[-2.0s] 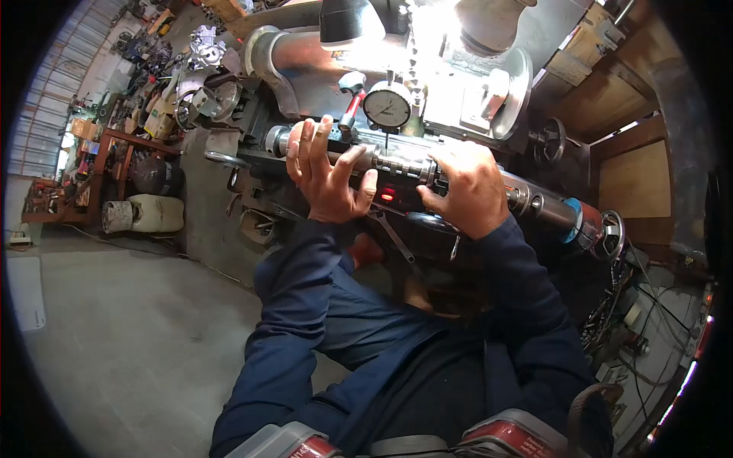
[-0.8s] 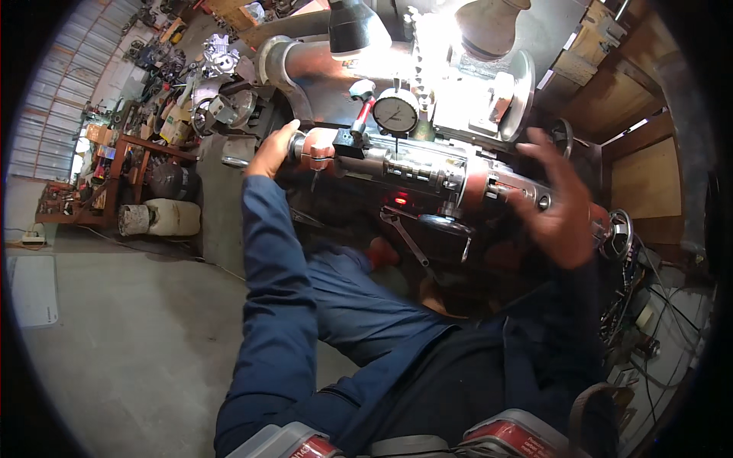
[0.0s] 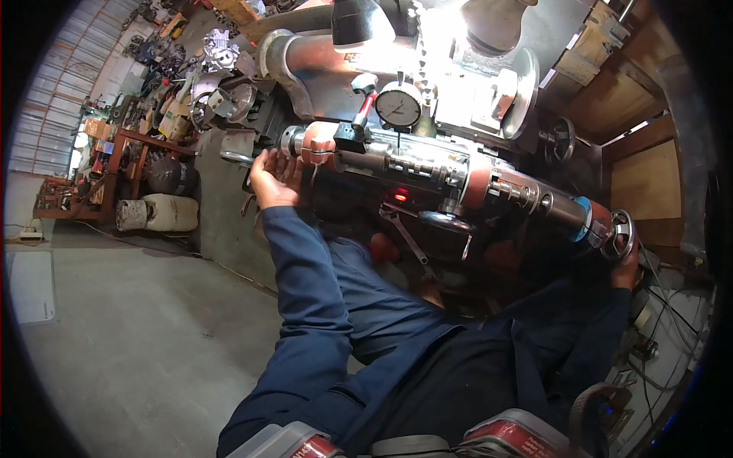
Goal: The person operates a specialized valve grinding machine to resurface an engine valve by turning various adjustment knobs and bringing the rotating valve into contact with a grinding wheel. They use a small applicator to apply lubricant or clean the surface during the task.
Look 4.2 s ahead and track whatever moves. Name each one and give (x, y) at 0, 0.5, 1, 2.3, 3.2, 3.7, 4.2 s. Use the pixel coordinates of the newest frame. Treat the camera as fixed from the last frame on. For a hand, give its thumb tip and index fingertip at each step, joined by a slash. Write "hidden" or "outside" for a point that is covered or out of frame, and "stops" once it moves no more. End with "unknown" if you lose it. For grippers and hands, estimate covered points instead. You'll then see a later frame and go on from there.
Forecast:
left hand: (264, 151)/(275, 150) (272, 142)/(282, 140) (268, 100)/(302, 123) (388, 168)/(384, 142) (296, 118)/(308, 125) (302, 120)/(309, 122) (260, 155)/(266, 154)
right hand: (626, 235)/(622, 226) (623, 261)/(625, 253) (630, 219)/(629, 212) (442, 190)/(447, 155) (446, 194)/(450, 156) (646, 238)/(654, 225) (609, 242)/(608, 234)

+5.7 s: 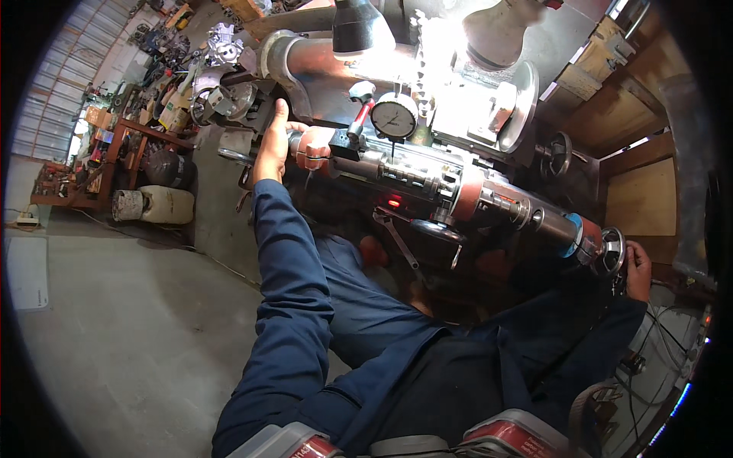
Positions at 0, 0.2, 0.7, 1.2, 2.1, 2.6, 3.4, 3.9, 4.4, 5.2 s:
left hand: (279, 100)/(305, 130) (291, 110)/(302, 132) (289, 130)/(298, 131) (266, 150)/(265, 131) (381, 168)/(376, 154) (294, 123)/(305, 129) (281, 124)/(288, 125) (263, 149)/(268, 149) (267, 146)/(272, 146) (275, 129)/(286, 127)
right hand: (629, 248)/(625, 244) (613, 234)/(611, 231) (493, 210)/(512, 170) (437, 199)/(444, 163) (438, 202)/(447, 166) (438, 203)/(447, 163) (621, 248)/(618, 242) (604, 271)/(606, 263) (628, 249)/(625, 244) (604, 272)/(603, 266)

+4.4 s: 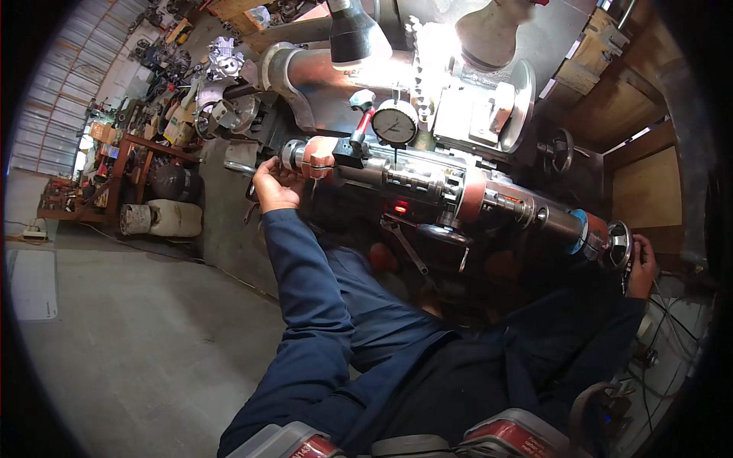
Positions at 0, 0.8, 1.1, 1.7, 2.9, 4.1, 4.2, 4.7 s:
left hand: (272, 157)/(278, 157) (279, 141)/(290, 139) (268, 117)/(300, 137) (297, 131)/(309, 143) (384, 179)/(381, 164) (299, 145)/(321, 139) (280, 147)/(290, 118) (283, 129)/(293, 132)
right hand: (637, 243)/(633, 237) (613, 267)/(612, 261) (636, 253)/(630, 252) (576, 199)/(590, 172) (438, 204)/(442, 173) (464, 213)/(477, 162) (514, 217)/(538, 169) (631, 239)/(632, 225)

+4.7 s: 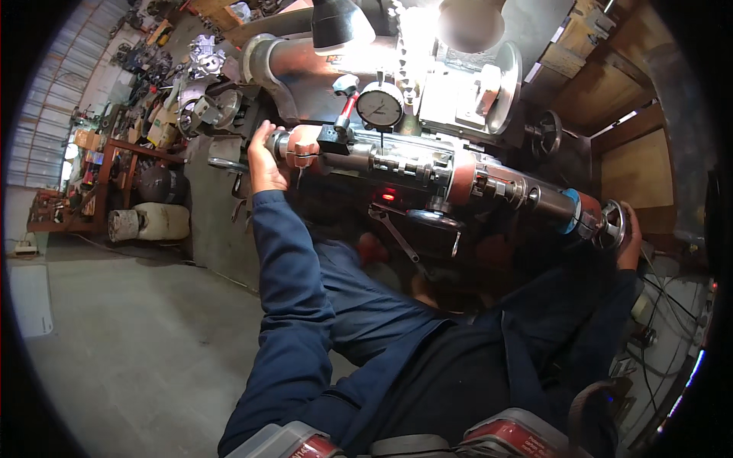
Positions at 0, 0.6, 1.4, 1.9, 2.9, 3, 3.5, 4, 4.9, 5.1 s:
left hand: (264, 121)/(274, 124) (259, 141)/(269, 136) (260, 138)/(280, 132) (252, 104)/(285, 128) (263, 137)/(277, 130) (258, 139)/(271, 128) (363, 168)/(358, 147) (360, 167)/(351, 151) (258, 138)/(272, 124) (271, 130)/(280, 133)
right hand: (622, 217)/(623, 203) (606, 224)/(600, 219) (630, 218)/(624, 214) (607, 231)/(604, 231) (423, 187)/(430, 152) (424, 188)/(429, 152) (426, 186)/(432, 156) (425, 188)/(429, 157) (586, 201)/(603, 169) (634, 217)/(640, 204)

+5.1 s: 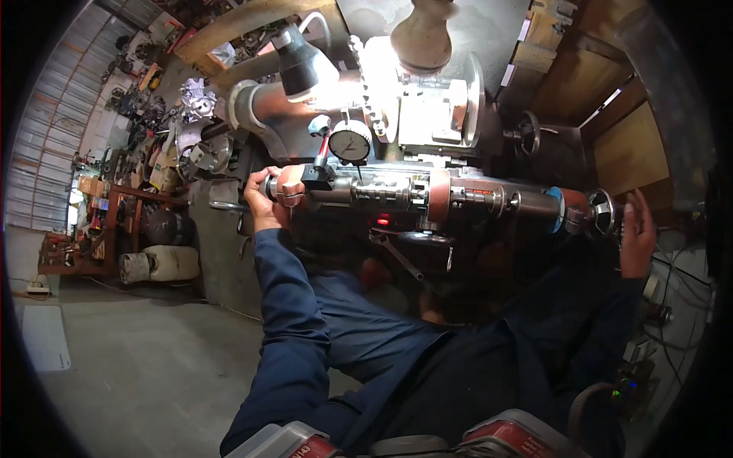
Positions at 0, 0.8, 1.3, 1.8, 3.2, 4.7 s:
left hand: (265, 170)/(274, 172) (239, 177)/(244, 175) (242, 175)/(246, 174) (243, 175)/(246, 175) (270, 171)/(278, 173) (356, 188)/(350, 181)
right hand: (628, 205)/(633, 190) (614, 197)/(612, 196) (605, 226)/(601, 220) (622, 230)/(617, 226) (437, 213)/(447, 171) (411, 211)/(411, 181)

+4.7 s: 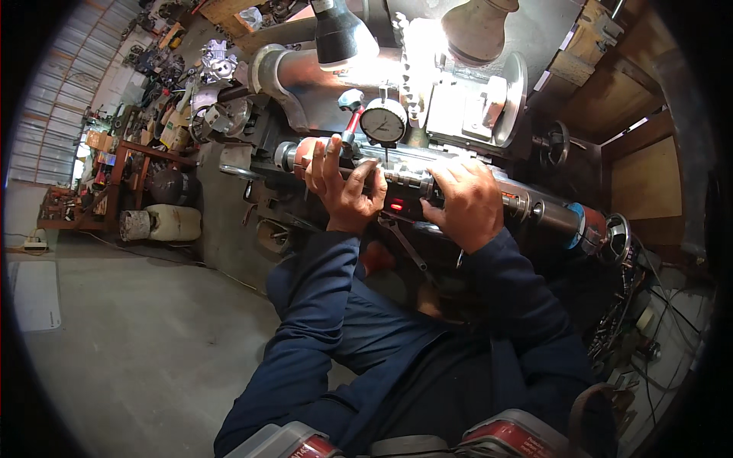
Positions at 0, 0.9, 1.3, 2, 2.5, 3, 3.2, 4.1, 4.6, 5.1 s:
left hand: (377, 169)/(372, 161) (284, 148)/(292, 128) (288, 137)/(291, 139) (272, 151)/(283, 149) (273, 146)/(285, 145) (270, 147)/(288, 143) (272, 147)/(290, 143) (285, 118)/(300, 139) (292, 131)/(299, 141) (272, 144)/(285, 135)
right hand: (432, 201)/(437, 171) (438, 211)/(444, 166) (653, 242)/(659, 223) (633, 249)/(628, 245) (630, 219)/(626, 217) (610, 240)/(610, 235) (612, 256)/(613, 250) (615, 225)/(611, 223) (641, 224)/(644, 212) (430, 202)/(435, 169)

